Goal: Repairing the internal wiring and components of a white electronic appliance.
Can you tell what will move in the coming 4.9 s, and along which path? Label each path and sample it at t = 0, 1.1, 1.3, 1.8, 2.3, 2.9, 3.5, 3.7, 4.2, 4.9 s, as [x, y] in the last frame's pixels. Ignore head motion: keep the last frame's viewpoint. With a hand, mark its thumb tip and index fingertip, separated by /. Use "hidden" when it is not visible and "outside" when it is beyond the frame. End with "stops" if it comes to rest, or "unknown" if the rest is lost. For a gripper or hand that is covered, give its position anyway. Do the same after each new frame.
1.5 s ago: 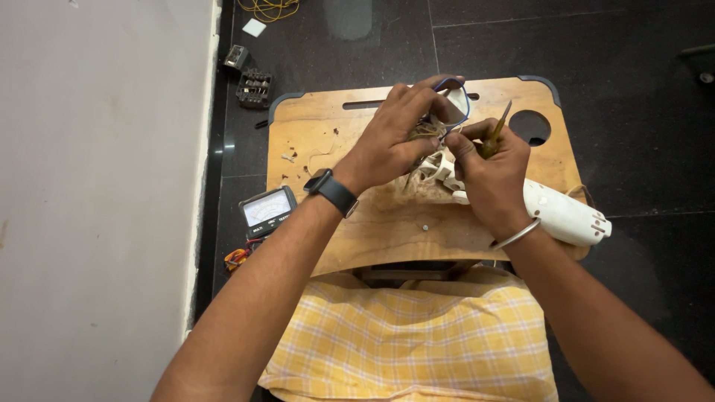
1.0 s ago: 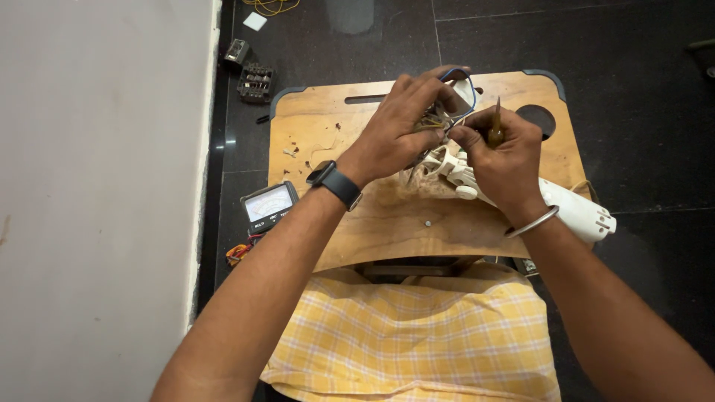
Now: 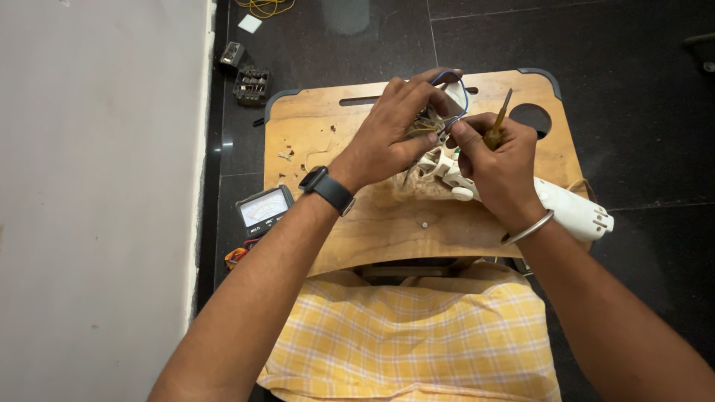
yellow-handled screwdriver: [497, 126] [491, 141] [489, 143] [510, 122] [516, 117] [515, 124] [514, 124] [508, 127] [511, 120] [500, 127]
white appliance with exposed motor and wiring: [533, 198] [524, 196] [525, 195] [538, 199] [551, 200] [554, 204] [562, 204] [560, 203] [558, 199] [549, 199]
left hand: [435, 141]/[454, 77] [438, 138]/[445, 106] [434, 139]/[446, 99] [436, 138]/[449, 107] [463, 145]/[454, 125] [444, 125]/[443, 141] [464, 142]/[458, 117] [462, 136]/[456, 117] [451, 125]/[443, 121] [452, 126]/[438, 135]
right hand: [456, 125]/[449, 131] [448, 126]/[446, 130] [449, 125]/[452, 125] [461, 124]/[460, 125] [475, 121]/[469, 124] [476, 123]/[468, 127] [477, 121]/[470, 127] [473, 122]/[466, 123] [478, 117]/[463, 125] [469, 120]/[462, 124]

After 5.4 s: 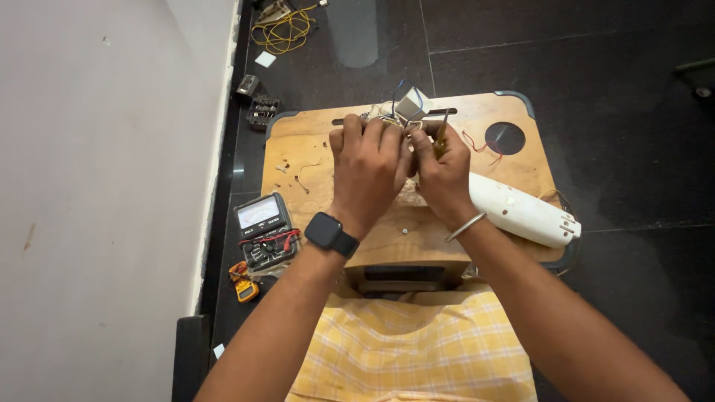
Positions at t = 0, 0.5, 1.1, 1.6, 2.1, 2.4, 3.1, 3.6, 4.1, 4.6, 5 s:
left hand: [406, 145]/[397, 133] [402, 131]/[400, 139] [408, 145]/[399, 131] [395, 133]/[396, 145] [403, 143]/[396, 135] [391, 133]/[393, 143] [404, 141]/[398, 139] [391, 139]/[395, 150] [403, 144]/[398, 137] [387, 137]/[396, 149] [402, 144]/[398, 139]

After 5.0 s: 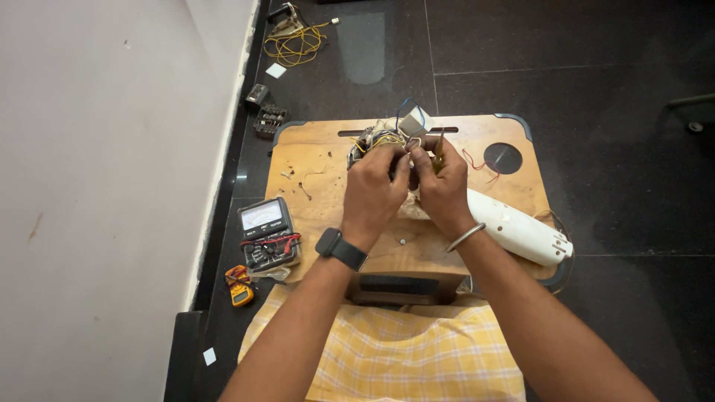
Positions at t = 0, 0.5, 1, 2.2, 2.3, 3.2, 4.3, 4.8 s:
left hand: [407, 157]/[403, 152] [398, 149]/[396, 162] [381, 140]/[391, 162] [406, 160]/[408, 146] [406, 159]/[407, 147] [402, 158]/[402, 148] stops

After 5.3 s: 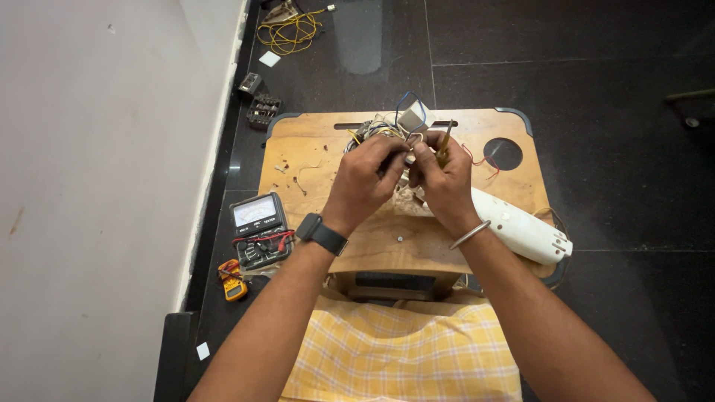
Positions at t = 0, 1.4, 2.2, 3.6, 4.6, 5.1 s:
yellow-handled screwdriver: [445, 145] [447, 152] [427, 167] [440, 157] [407, 219] [380, 216]
white appliance with exposed motor and wiring: [488, 211] [490, 212] [485, 212] [484, 215] [454, 198] [435, 186]
left hand: [403, 156]/[403, 145] [398, 165]/[392, 115] [398, 164]/[393, 114] [399, 163]/[392, 114] [380, 159]/[392, 113] [372, 166]/[386, 116]
right hand: [418, 145]/[413, 147] [421, 145]/[424, 145] [411, 152]/[417, 151] [423, 154]/[420, 148] [401, 219]/[410, 205] [379, 214]/[386, 201]

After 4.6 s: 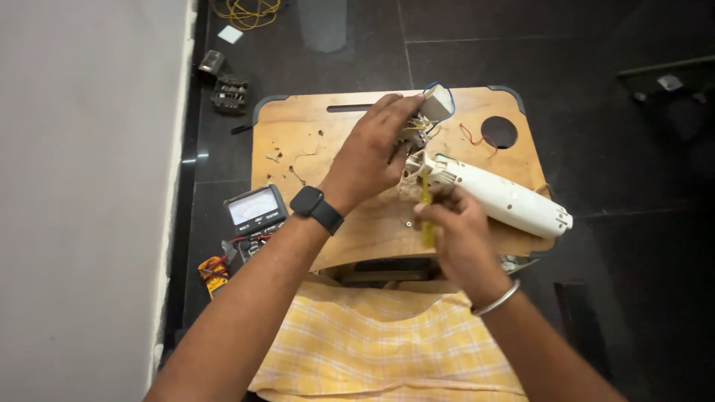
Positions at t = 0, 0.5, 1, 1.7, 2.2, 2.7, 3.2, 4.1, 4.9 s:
yellow-handled screwdriver: [426, 208] [401, 205] [397, 210] [398, 210] [397, 205] [404, 209] [397, 209] stops
white appliance with exposed motor and wiring: [483, 186] [466, 175] [459, 185] stops
left hand: [401, 145]/[420, 96] [392, 153]/[416, 99] [391, 156]/[417, 107] [395, 160]/[419, 107] [395, 159]/[419, 108] [399, 165]/[416, 116] [396, 169]/[416, 116] [393, 168]/[415, 120] [389, 166]/[415, 120]
right hand: [421, 208]/[428, 193] [402, 204]/[406, 190] [391, 205]/[402, 198] [399, 196]/[405, 195] [408, 190]/[404, 187] [420, 199]/[406, 198] [406, 194]/[397, 194] [414, 197]/[397, 192] [417, 193]/[397, 193]

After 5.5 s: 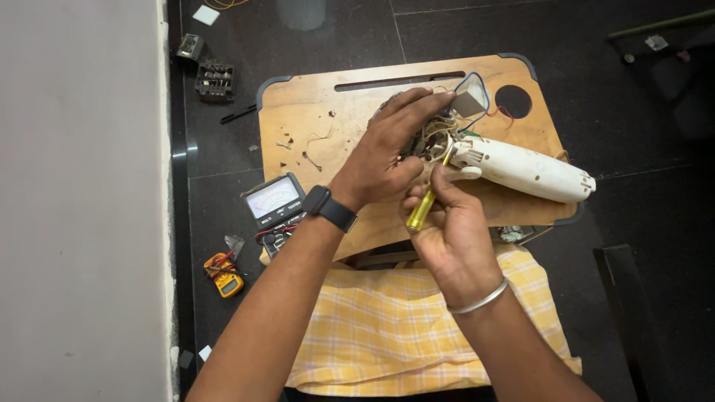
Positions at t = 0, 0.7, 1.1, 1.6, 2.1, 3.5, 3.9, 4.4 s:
yellow-handled screwdriver: [429, 194] [440, 180] [429, 190] [429, 190] [427, 194] [448, 219] [468, 203] [472, 197]
right hand: [443, 168]/[432, 169] [452, 166]/[432, 162] [442, 163]/[433, 162] [448, 163]/[427, 164] [444, 164]/[426, 164] [439, 221]/[448, 218] [464, 210]/[466, 201] [475, 137]/[469, 130]

